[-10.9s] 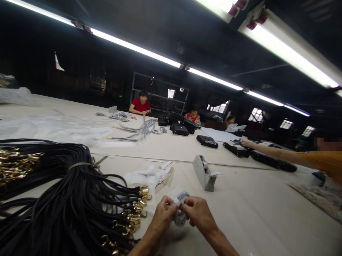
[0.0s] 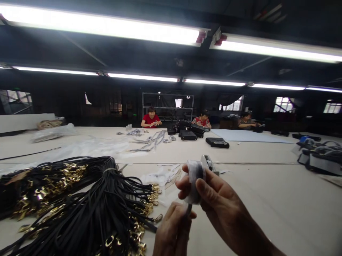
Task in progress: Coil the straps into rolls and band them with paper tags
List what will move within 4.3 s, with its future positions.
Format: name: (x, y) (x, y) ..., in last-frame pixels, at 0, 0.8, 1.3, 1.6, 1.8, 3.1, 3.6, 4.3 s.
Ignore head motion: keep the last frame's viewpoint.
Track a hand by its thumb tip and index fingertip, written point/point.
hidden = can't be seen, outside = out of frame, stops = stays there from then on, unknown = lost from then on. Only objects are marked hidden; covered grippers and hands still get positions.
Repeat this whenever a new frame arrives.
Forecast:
strap in translucent white wrap: (195, 182) (194, 241) (206, 178) (213, 171) (204, 178) (215, 230) (212, 227) (198, 215)
left hand: (194, 216)/(198, 221) (185, 225)/(178, 230) (203, 204)/(198, 200) (200, 197)/(213, 207) (207, 205)/(213, 214) (201, 231)/(197, 236) (204, 227)/(205, 226) (194, 229)/(194, 232)
right hand: (200, 180)/(186, 172) (191, 230)/outside (212, 168)/(199, 166) (213, 173)/(204, 167) (199, 188)/(195, 181) (213, 198)/(213, 234) (209, 199)/(213, 225) (199, 188)/(192, 201)

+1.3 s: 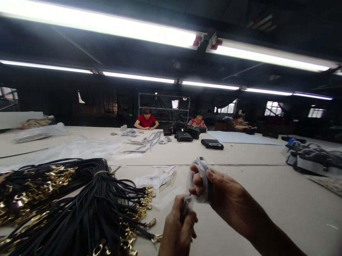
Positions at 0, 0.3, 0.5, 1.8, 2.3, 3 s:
strap in translucent white wrap: (200, 181) (207, 173) (198, 180) (209, 234) (206, 231) (192, 218)
left hand: (197, 208)/(191, 203) (194, 200)/(207, 210) (201, 208)/(207, 218) (194, 236)/(191, 241) (198, 231)/(198, 229) (188, 233)/(187, 236)
right hand: (206, 170)/(193, 169) (207, 176)/(199, 169) (193, 191)/(189, 184) (207, 200)/(207, 238) (203, 201)/(207, 228) (194, 190)/(186, 204)

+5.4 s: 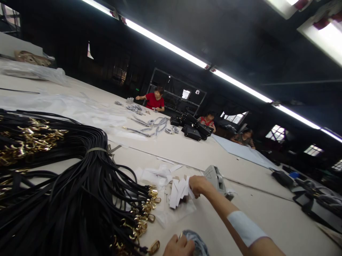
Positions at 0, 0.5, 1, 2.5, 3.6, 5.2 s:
strap in translucent white wrap: hidden (189, 223) (187, 216) (196, 250) outside hidden
single paper tag strip: hidden hidden (203, 226) (188, 234) outside hidden

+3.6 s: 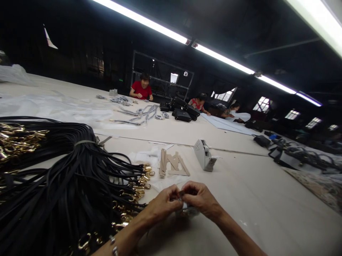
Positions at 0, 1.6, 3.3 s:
strap in translucent white wrap: (185, 206) hidden (181, 197)
single paper tag strip: (182, 201) hidden (171, 185)
right hand: (182, 196)/(181, 197) (211, 153)/(211, 154) (176, 183)/(172, 185)

